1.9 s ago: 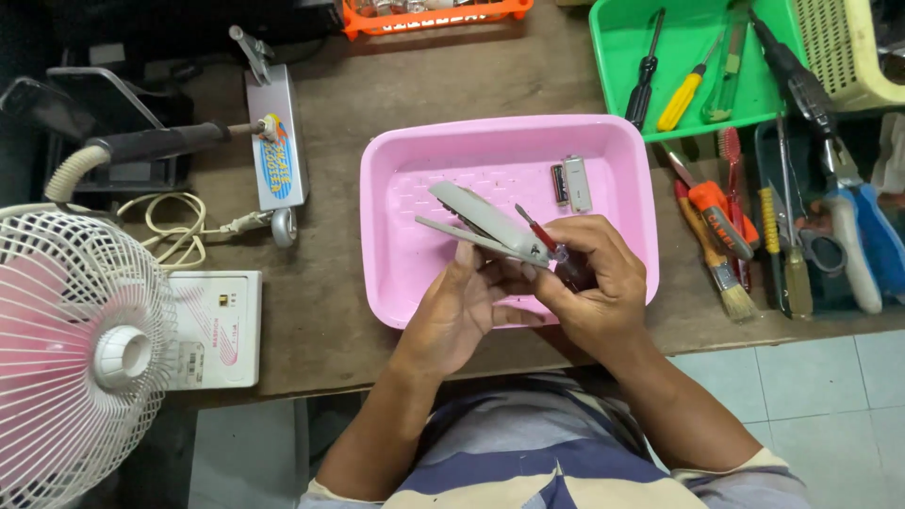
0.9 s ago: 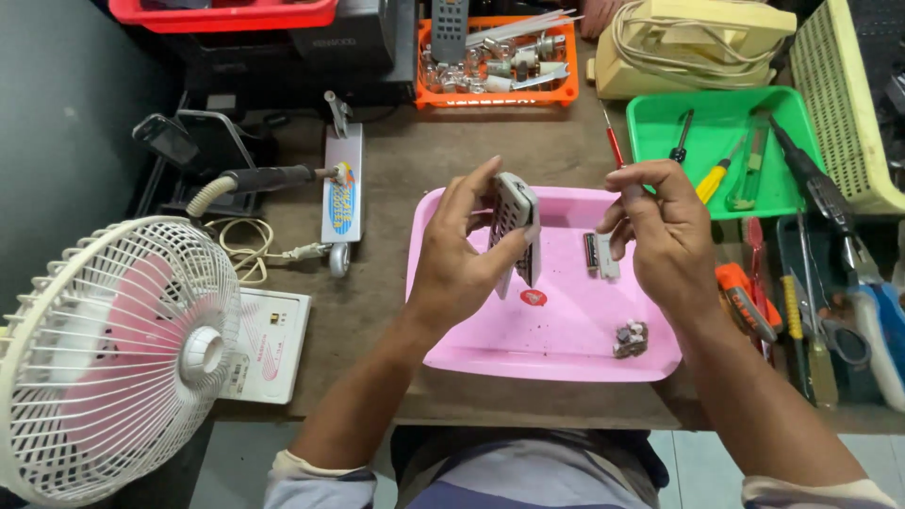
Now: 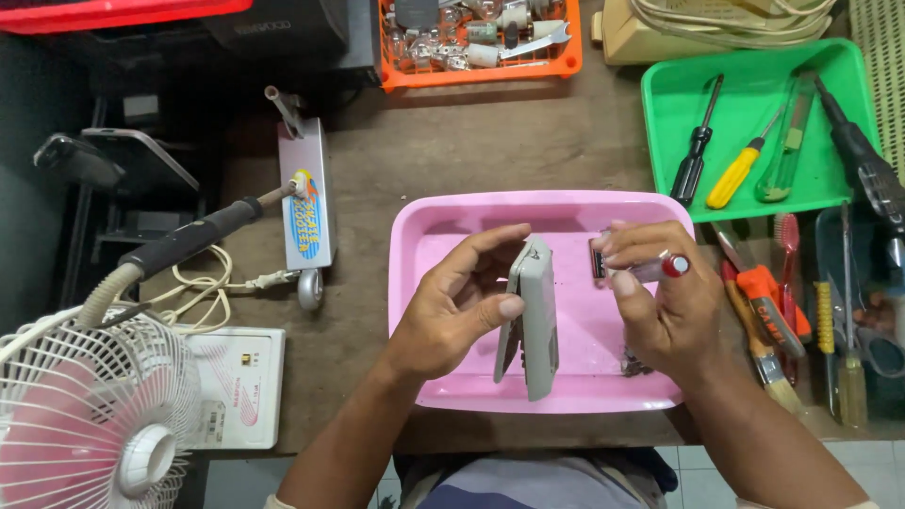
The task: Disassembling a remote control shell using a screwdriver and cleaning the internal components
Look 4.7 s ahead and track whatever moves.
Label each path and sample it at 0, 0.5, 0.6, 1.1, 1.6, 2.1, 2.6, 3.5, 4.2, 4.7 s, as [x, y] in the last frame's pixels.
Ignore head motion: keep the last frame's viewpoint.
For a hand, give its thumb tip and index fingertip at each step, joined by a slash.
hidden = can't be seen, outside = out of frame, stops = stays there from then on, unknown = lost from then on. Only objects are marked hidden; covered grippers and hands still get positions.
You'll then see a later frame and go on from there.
grey remote control body with keypad: [539, 314] [552, 312] [552, 314] [546, 309] [555, 304] [532, 291] [515, 290] [502, 308] [468, 353] [468, 353]
grey remote front cover with button holes: [506, 339] [527, 329] [525, 335] [518, 333] [530, 331] [536, 330] [542, 329] [529, 323] hidden hidden
red and clear tester screwdriver: [653, 269] [582, 288] [579, 291] [579, 306] [594, 288] [589, 303] [582, 332] [603, 288] [664, 273] [670, 261]
left hand: [521, 304]/[524, 227] [536, 301]/[515, 233] [536, 305]/[515, 238] [533, 316]/[515, 240] [532, 312]/[530, 243] [503, 270]/[501, 238] [544, 306]/[503, 230] [522, 287]/[487, 229] [483, 263]/[468, 215] [496, 274]/[496, 250]
right hand: [614, 272]/[606, 263] [542, 320]/[542, 266] [541, 317]/[533, 267] [539, 325]/[532, 268] [537, 321]/[565, 266] [550, 300]/[571, 267] [545, 321]/[535, 290] [561, 286]/[567, 289] [654, 229]/[586, 228] [693, 193]/[585, 212]

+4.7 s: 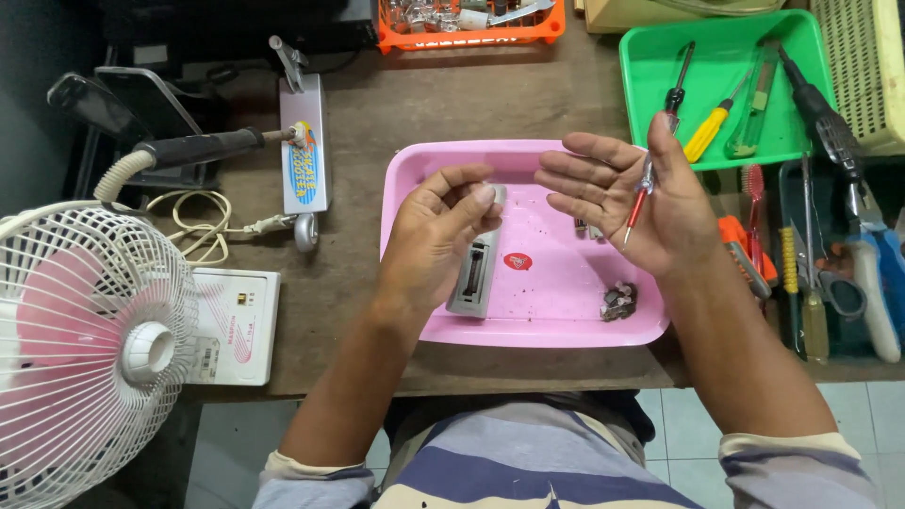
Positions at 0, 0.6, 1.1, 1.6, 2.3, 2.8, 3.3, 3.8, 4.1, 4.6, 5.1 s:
grey remote control body with keypad: [477, 257] [477, 257] [477, 257] [477, 257] [477, 240] [496, 227] [500, 209] stops
grey remote front cover with button holes: hidden hidden hidden hidden [484, 279] [515, 264] [512, 264] [501, 268] hidden hidden hidden
red and clear tester screwdriver: [645, 184] [639, 164] [644, 204] [653, 163] [663, 178] [644, 233] [619, 263] [600, 272] [617, 265] [621, 267] [614, 269]
left hand: [485, 191]/[485, 174] [536, 108]/[508, 146] [419, 163]/[402, 176] [537, 139]/[511, 129] [504, 218]/[479, 162] [526, 215]/[521, 157] [530, 217]/[518, 167] [535, 213]/[510, 176] [530, 215]/[511, 172] [531, 214]/[512, 176] [533, 214]/[513, 182]
right hand: [664, 114]/[569, 144] [609, 151]/[596, 178] [629, 172]/[637, 184] [640, 147]/[608, 164] [666, 163]/[610, 189] [599, 218]/[609, 201] [577, 235]/[583, 228] [563, 250]/[569, 237] [573, 245]/[572, 235] [579, 243]/[580, 230] [571, 246]/[572, 235]

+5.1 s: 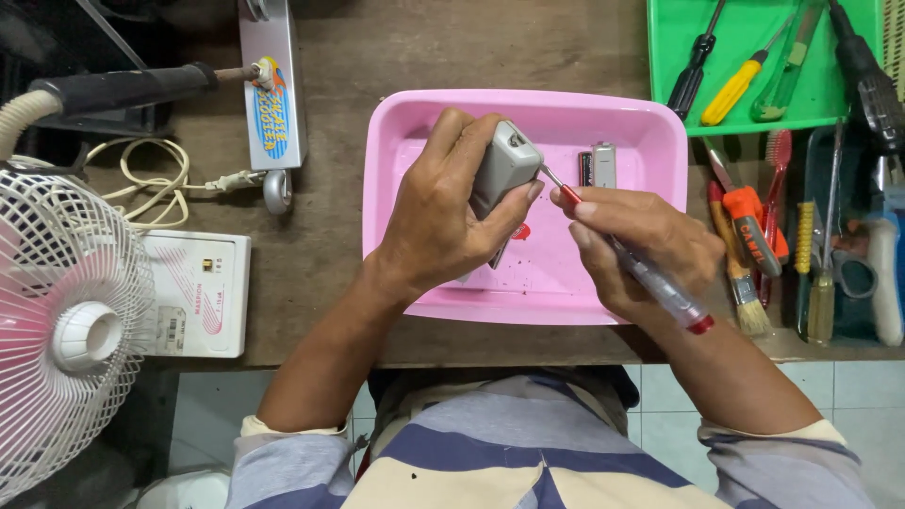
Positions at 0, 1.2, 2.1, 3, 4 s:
grey remote control body with keypad: [502, 174] [492, 216] [492, 220] [498, 168] [495, 162]
grey remote front cover with button holes: hidden [522, 233] [518, 233] [476, 187] [472, 184]
red and clear tester screwdriver: [626, 250] [653, 233] [640, 235] [634, 272] [599, 277]
left hand: [535, 182]/[513, 142] [521, 174]/[528, 125] [524, 184]/[538, 134] [540, 187]/[509, 105] [526, 178]/[498, 102]
right hand: [578, 221]/[580, 209] [610, 205]/[621, 189] [608, 219]/[634, 202] [600, 247]/[620, 246] [582, 285]/[574, 249]

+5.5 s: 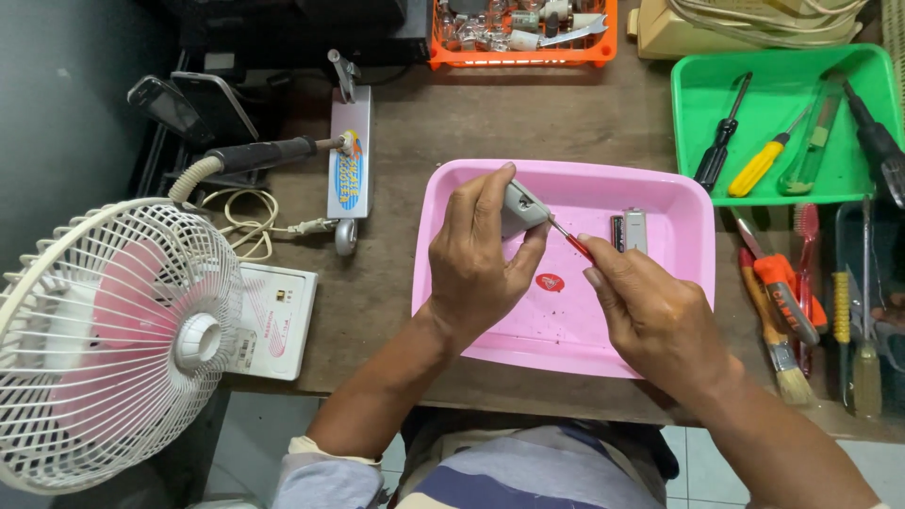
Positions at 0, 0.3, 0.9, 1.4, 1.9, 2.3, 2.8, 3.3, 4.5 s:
grey remote control body with keypad: [519, 209] [522, 210] [521, 209] [520, 210] [520, 215] [516, 216] [525, 256] [529, 265] [521, 256]
grey remote front cover with button holes: hidden hidden hidden hidden hidden hidden [568, 248] [580, 255] [601, 247]
red and clear tester screwdriver: [583, 250] [585, 251] [586, 248] [591, 248] [589, 251] [586, 248] [629, 250] [620, 251] [639, 248]
left hand: [542, 214]/[508, 168] [543, 216]/[511, 168] [545, 217]/[511, 166] [544, 218]/[513, 165] [546, 219]/[512, 169] [547, 219]/[511, 165] [562, 242]/[540, 179] [558, 246]/[547, 184] [531, 226]/[542, 169]
right hand: [590, 277]/[582, 240] [603, 272]/[580, 248] [606, 264]/[578, 244] [600, 261]/[578, 237] [616, 265]/[578, 252] [606, 261]/[577, 248] [576, 287]/[605, 241] [580, 294]/[600, 249] [594, 283]/[601, 230]

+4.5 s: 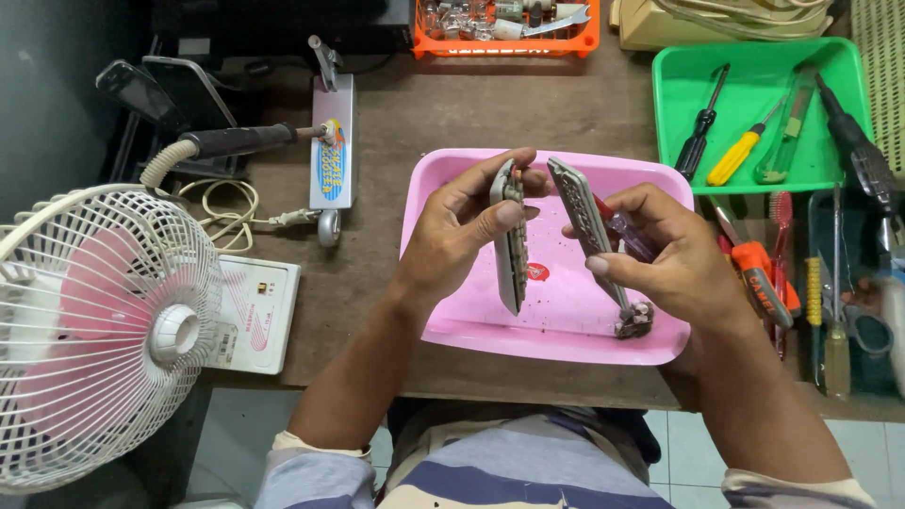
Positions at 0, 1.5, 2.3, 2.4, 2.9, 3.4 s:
grey remote control body with keypad: [509, 238] [482, 230] [460, 236] [453, 245] [444, 295] [454, 250]
grey remote front cover with button holes: [588, 230] [610, 214] [607, 210] stops
left hand: [519, 208]/[530, 152] [482, 161]/[504, 146] [498, 209]/[470, 161] [491, 216]/[470, 167] [462, 216]/[490, 157] [462, 174]/[453, 147]
right hand: [582, 266]/[588, 213] [640, 210]/[587, 193] [632, 210]/[593, 192] stops

